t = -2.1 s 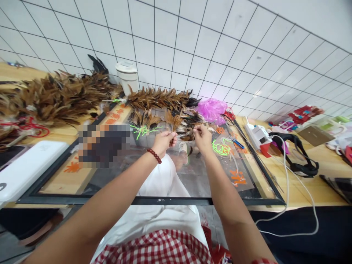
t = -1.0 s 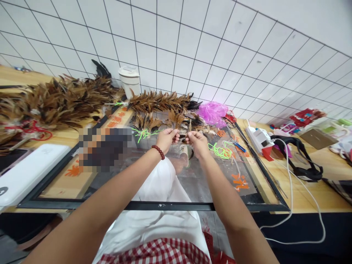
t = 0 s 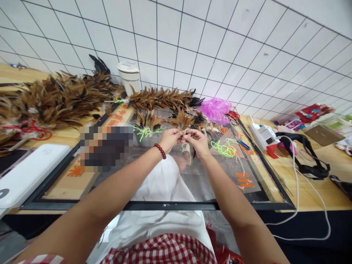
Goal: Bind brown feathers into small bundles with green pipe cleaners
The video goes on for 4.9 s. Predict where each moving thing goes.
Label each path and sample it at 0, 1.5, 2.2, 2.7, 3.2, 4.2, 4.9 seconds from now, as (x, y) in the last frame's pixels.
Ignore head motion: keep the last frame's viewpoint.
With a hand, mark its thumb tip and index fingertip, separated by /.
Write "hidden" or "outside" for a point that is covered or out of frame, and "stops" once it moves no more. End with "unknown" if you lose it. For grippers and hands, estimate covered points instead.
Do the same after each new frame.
bunch of brown feathers: (182, 122) (176, 117) (180, 121) (183, 122) (178, 120) (180, 121) (182, 123)
left hand: (187, 131)/(185, 134) (180, 126)/(180, 129) (184, 132)/(186, 135) (186, 134)/(186, 138) (183, 130)/(183, 132) (186, 131)/(185, 134) (187, 133)/(185, 137)
right hand: (186, 137)/(187, 132) (187, 137)/(185, 138) (189, 132)/(187, 132) (191, 133)/(189, 131) (200, 138)/(195, 134) (190, 132)/(195, 138) (193, 129)/(194, 134)

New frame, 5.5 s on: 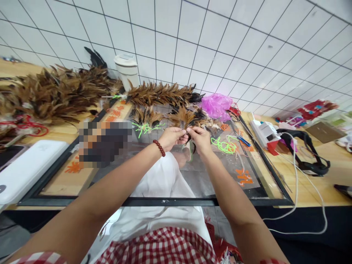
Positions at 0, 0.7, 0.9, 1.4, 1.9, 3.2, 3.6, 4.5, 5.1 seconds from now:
bunch of brown feathers: (185, 120) (193, 122) (194, 123) (178, 114) (183, 119) (185, 120) (188, 121) (175, 112) (180, 118)
left hand: (188, 131)/(187, 134) (192, 137)/(190, 141) (193, 135)/(191, 140) (183, 125)/(184, 128) (186, 130)/(186, 135) (188, 132)/(187, 136) (187, 132)/(186, 136) (178, 123)/(180, 125) (184, 128)/(184, 131)
right hand: (188, 128)/(188, 130) (188, 132)/(191, 135) (187, 130)/(192, 133) (192, 147)/(194, 147) (190, 134)/(188, 134) (188, 135)/(187, 135) (194, 130)/(191, 126) (200, 124)/(200, 127) (191, 126)/(194, 128)

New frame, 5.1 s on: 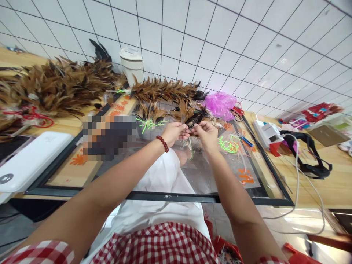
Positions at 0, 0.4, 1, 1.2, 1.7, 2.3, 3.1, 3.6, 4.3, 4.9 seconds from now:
bunch of brown feathers: (184, 116) (194, 120) (179, 109) (181, 112) (186, 117) (177, 108) (186, 116) (180, 111) (175, 108) (166, 106)
left hand: (187, 126)/(188, 129) (190, 130)/(190, 133) (182, 121)/(184, 123) (185, 123)/(186, 126) (191, 129)/(192, 130) (182, 119)/(182, 121) (190, 127)/(190, 130) (184, 122)/(185, 126) (178, 118)/(180, 121) (172, 114)/(174, 118)
right hand: (195, 124)/(197, 126) (197, 123)/(199, 125) (190, 139)/(194, 141) (195, 124)/(196, 128) (194, 124)/(194, 127) (195, 130)/(195, 131) (192, 127)/(195, 130) (200, 134)/(195, 132) (203, 126)/(203, 122) (205, 129)/(200, 123)

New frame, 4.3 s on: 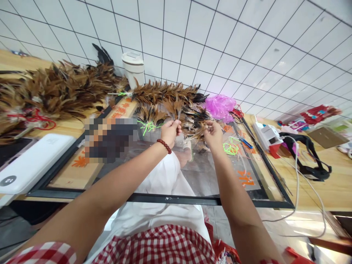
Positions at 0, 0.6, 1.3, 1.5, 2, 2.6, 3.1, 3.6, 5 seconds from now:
bunch of brown feathers: (175, 110) (167, 109) (172, 110) (177, 112) (190, 122) (186, 119) (184, 120) (182, 128) (190, 140)
left hand: (179, 121)/(181, 123) (173, 117)/(174, 120) (176, 120)/(178, 122) (180, 122)/(182, 125) (185, 131)/(185, 136) (184, 129)/(185, 133) (189, 135)/(186, 138) (189, 135)/(187, 139) (194, 131)/(191, 134)
right hand: (203, 128)/(203, 124) (206, 131)/(201, 126) (182, 141)/(179, 139) (186, 137)/(184, 137) (192, 133)/(191, 133) (197, 131)/(195, 129) (188, 137)/(180, 128) (190, 135)/(186, 130) (187, 135)/(189, 141)

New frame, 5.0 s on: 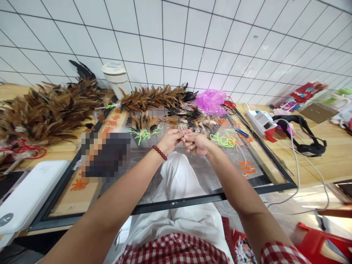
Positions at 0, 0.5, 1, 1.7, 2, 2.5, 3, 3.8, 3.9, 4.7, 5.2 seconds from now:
bunch of brown feathers: (186, 141) (183, 143) (184, 145) (180, 137) (181, 137) (175, 133) (186, 139) (182, 137) stops
green pipe cleaner: hidden hidden hidden hidden hidden hidden hidden (216, 137) (212, 136) (191, 129) (189, 132)
left hand: (188, 131)/(186, 135) (191, 130)/(188, 134) (194, 134)/(192, 139) (186, 130)/(185, 135) (185, 129)/(185, 134) (179, 125)/(180, 131) (193, 135)/(191, 142) (188, 129)/(187, 135) (188, 129)/(187, 134) (192, 129)/(190, 137) (193, 131)/(191, 139)
right hand: (181, 137)/(185, 142) (194, 129)/(189, 126) (189, 130)/(188, 133) unknown

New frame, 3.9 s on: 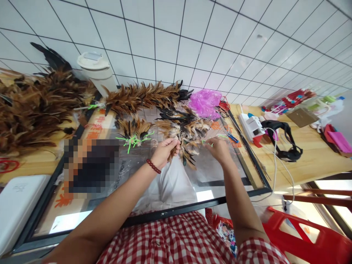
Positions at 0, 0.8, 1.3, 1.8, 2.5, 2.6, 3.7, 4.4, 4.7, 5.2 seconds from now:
green pipe cleaner: (204, 142) (184, 141) (182, 144) (183, 147) (183, 145) (180, 143) (174, 137) (179, 142) (175, 141) (175, 142)
left hand: (181, 141)/(179, 144) (184, 143)/(182, 148) (185, 145)/(183, 150) (188, 151)/(184, 156) (184, 148)/(182, 154) (179, 145)/(180, 151) (177, 139)/(176, 139) (181, 147)/(180, 151) (178, 144)/(178, 151) (181, 143)/(179, 152)
right hand: (207, 144)/(207, 144) (187, 140)/(183, 137) (183, 140)/(183, 141) (184, 140)/(182, 145) (187, 142)/(186, 146) (184, 148)/(183, 151) (181, 142)/(179, 142) (178, 141)/(179, 139) (179, 138)/(176, 135) (181, 142)/(178, 144)

